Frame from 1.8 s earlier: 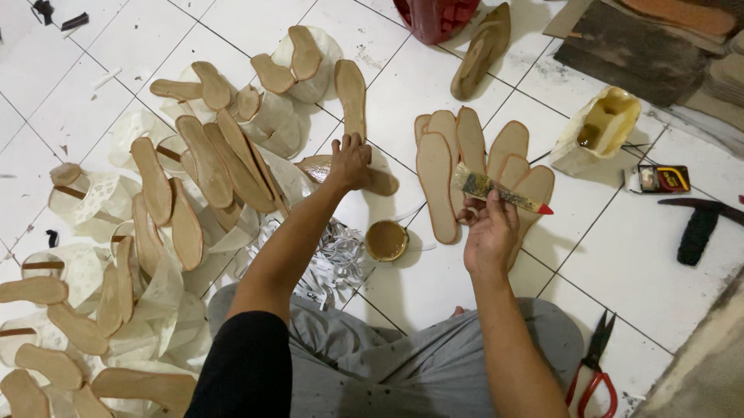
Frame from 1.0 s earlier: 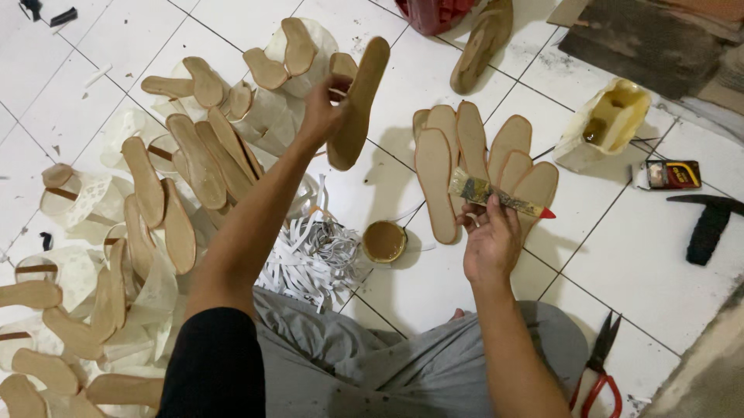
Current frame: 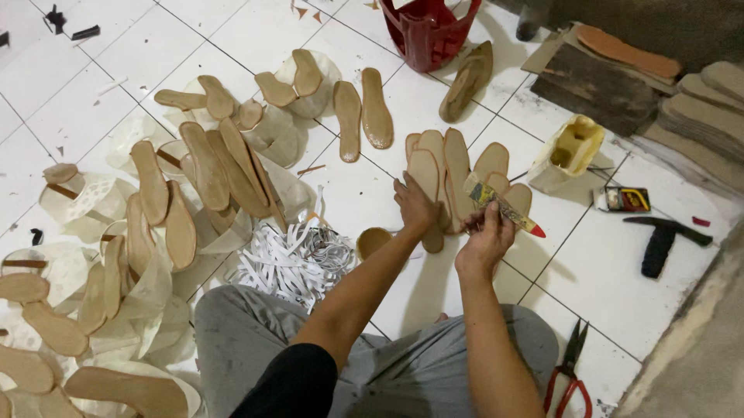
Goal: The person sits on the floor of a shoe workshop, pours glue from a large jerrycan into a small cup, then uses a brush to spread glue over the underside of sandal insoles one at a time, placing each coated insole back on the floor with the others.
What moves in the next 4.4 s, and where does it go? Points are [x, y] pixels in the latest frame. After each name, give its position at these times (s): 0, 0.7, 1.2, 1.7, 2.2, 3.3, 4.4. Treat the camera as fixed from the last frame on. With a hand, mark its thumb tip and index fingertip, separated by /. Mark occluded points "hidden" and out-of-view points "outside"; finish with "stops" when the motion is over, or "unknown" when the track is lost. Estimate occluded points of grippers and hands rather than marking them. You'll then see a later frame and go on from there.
glue brush with red-tipped handle: [502, 207] [457, 211] [475, 216] [408, 227] [399, 235] [330, 287] [418, 220]
tan insole: [425, 195] [346, 269] [371, 284] [267, 352] [243, 366] [289, 328] [244, 318]
left hand: [443, 197]/[399, 161] [339, 268]/[345, 255] [339, 324]/[328, 294] [249, 330]/[283, 282] [219, 345]/[244, 299] [257, 296]/[296, 260] [218, 301]/[260, 272]
right hand: [495, 204]/[491, 205] [431, 220]/[431, 191] [425, 240]/[450, 196] [388, 236]/[393, 222] [394, 243]/[400, 234] [313, 301]/[311, 289] [402, 227]/[407, 223]

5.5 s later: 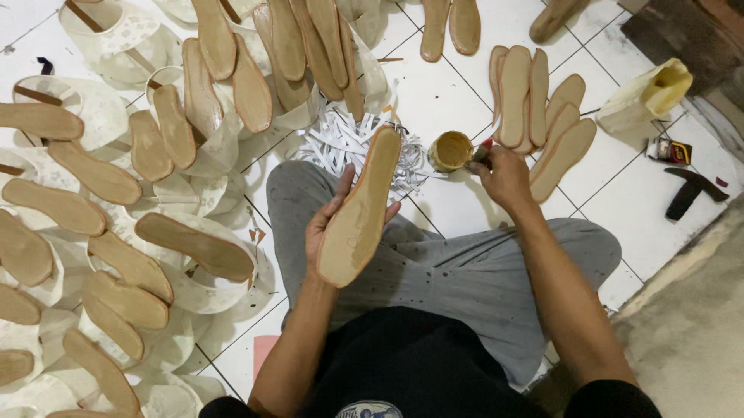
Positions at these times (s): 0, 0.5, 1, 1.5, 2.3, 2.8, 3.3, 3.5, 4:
glue brush with red-tipped handle: [478, 152] [503, 114] [426, 196] [447, 194] [464, 148] [461, 142] [478, 146] [512, 140] [483, 153]
tan insole: [360, 207] [397, 211] [391, 176] [355, 166] [212, 208] [121, 251] [138, 238] [122, 245] [120, 248]
left hand: [334, 199]/[349, 169] [376, 213]/[410, 164] [354, 165]/[391, 135] [336, 166]/[342, 119] [191, 218]/[183, 182] [81, 248]/[103, 233] [106, 230]/[115, 227] [113, 228]/[83, 222] [453, 126]/[457, 108]
right hand: [473, 156]/[477, 149] [477, 125]/[474, 115] [409, 210]/[405, 194] [411, 211]/[408, 200] [452, 153]/[446, 147] [452, 148]/[448, 146] [472, 149]/[468, 147] [499, 140]/[495, 137] [473, 155]/[472, 154]

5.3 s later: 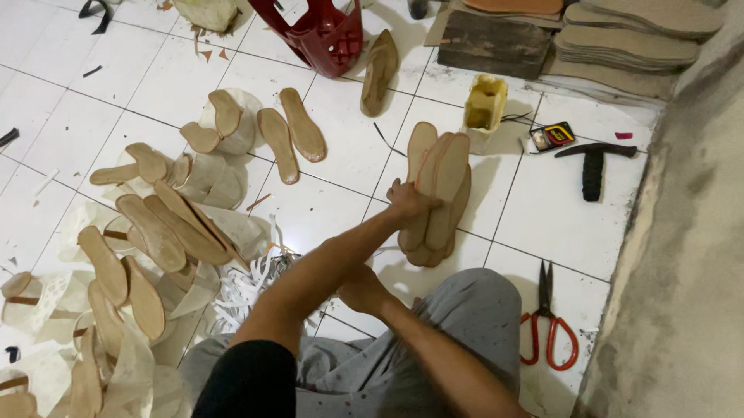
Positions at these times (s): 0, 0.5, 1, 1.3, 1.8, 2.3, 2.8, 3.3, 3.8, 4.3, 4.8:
glue brush with red-tipped handle: hidden [320, 275] [340, 249] [353, 234] [276, 264] [297, 241] [370, 213] [359, 245] [353, 245] [268, 305] [279, 413]
bunch of tan insoles: [435, 195] [433, 190] [385, 156] [209, 188] [9, 396] outside outside outside stops
tan insole: hidden hidden hidden hidden hidden hidden hidden outside [236, 375] [258, 342] [240, 322]
left hand: [452, 200]/[429, 183] [445, 205]/[415, 167] [404, 168]/[352, 129] [229, 180]/[219, 160] [101, 329]/[89, 317] outside/[183, 416] [262, 417]/[241, 402] outside/[182, 407] [204, 381]/[212, 329] [212, 340]/[234, 289] [212, 328]/[210, 279]
right hand: [321, 280]/[325, 273] [321, 289]/[322, 281] [328, 276]/[326, 267] [345, 245]/[344, 237] [262, 321]/[266, 254] [296, 275]/[292, 234] [358, 225]/[358, 214] [360, 251]/[361, 242] [349, 254]/[353, 248] [255, 328]/[249, 317] outside/[250, 409]

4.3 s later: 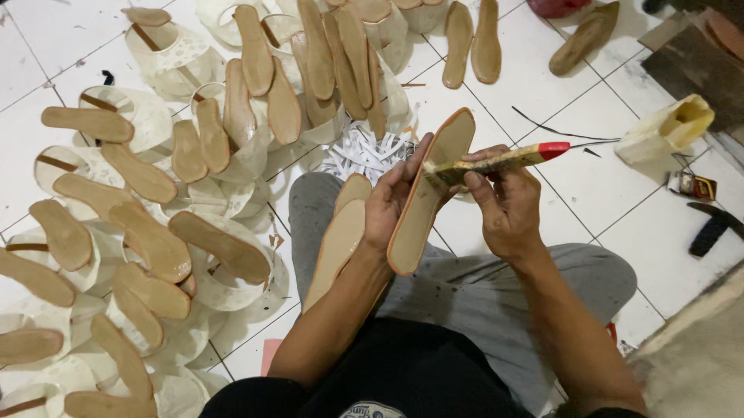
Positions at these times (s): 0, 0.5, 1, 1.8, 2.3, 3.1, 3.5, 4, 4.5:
glue brush with red-tipped handle: [498, 161] [446, 253] [536, 154] [501, 176] [493, 134] [455, 175] [437, 226] [481, 157] [493, 163]
tan insole: [430, 192] [391, 173] [375, 193] [371, 194] [413, 197] [378, 167] [328, 160] [147, 270] [104, 280]
left hand: [399, 166]/[433, 137] [379, 160]/[384, 119] [350, 169]/[382, 151] [346, 196]/[362, 157] [385, 191]/[416, 156] [356, 170]/[374, 128] [318, 168]/[326, 127] [129, 275]/[137, 247] [77, 268]/[57, 263]
right hand: [469, 175]/[465, 163] [429, 255]/[425, 236] [506, 166]/[506, 161] [494, 179]/[498, 174] [465, 149]/[464, 139] [434, 191]/[433, 178] [409, 237]/[409, 224] [471, 162]/[468, 155] [484, 170]/[479, 165]

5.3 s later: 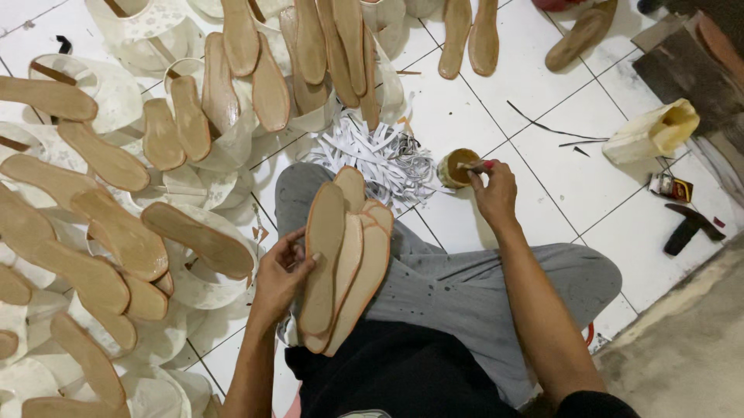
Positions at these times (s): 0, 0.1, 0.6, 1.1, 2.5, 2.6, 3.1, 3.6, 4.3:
glue brush with red-tipped handle: [477, 167] [481, 165] [480, 177] [532, 139] [488, 160] [476, 163] [510, 156] [468, 171] [430, 219]
tan insole: [321, 258] [312, 253] [338, 217] [414, 215] [308, 175] [335, 184] [373, 194] [401, 197] [363, 165]
left hand: [316, 258]/[305, 229] [303, 252]/[299, 223] [307, 213]/[327, 183] [399, 204]/[416, 160] [265, 179]/[313, 148] [269, 179]/[314, 146] [342, 205]/[365, 159] [370, 201]/[410, 160] [336, 167]/[363, 129]
right hand: [472, 173]/[477, 167] [473, 172]/[476, 167] [475, 181]/[481, 174] [503, 148]/[503, 137] [474, 166]/[479, 161] [470, 170]/[476, 164] [492, 163]/[494, 158] [444, 177]/[446, 163] [410, 235]/[408, 216]

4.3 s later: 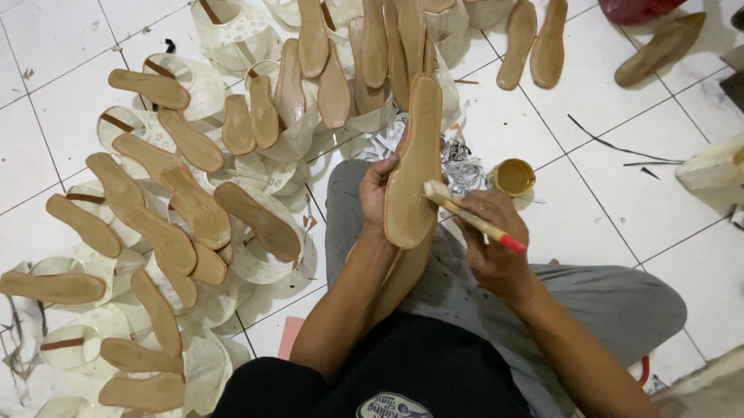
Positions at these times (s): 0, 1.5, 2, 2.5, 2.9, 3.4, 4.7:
glue brush with red-tipped handle: [474, 218] [514, 125] [511, 195] [551, 183] [529, 178] [579, 169] [524, 220]
tan insole: [414, 163] [133, 273] stops
tan insole: hidden hidden [371, 249] [378, 264] [370, 252] [416, 208] [414, 174]
left hand: [387, 163]/[417, 129] [377, 184]/[341, 146] [450, 140]/[414, 104] [384, 268]/[362, 240] [358, 241]/[358, 218] [395, 193]/[427, 182] [396, 161]/[415, 139]
right hand: [452, 232]/[453, 212] [503, 151]/[495, 111] [539, 235]/[513, 177] [539, 186]/[545, 179] [519, 185]/[525, 181] [561, 172]/[557, 169] [491, 223]/[490, 215]

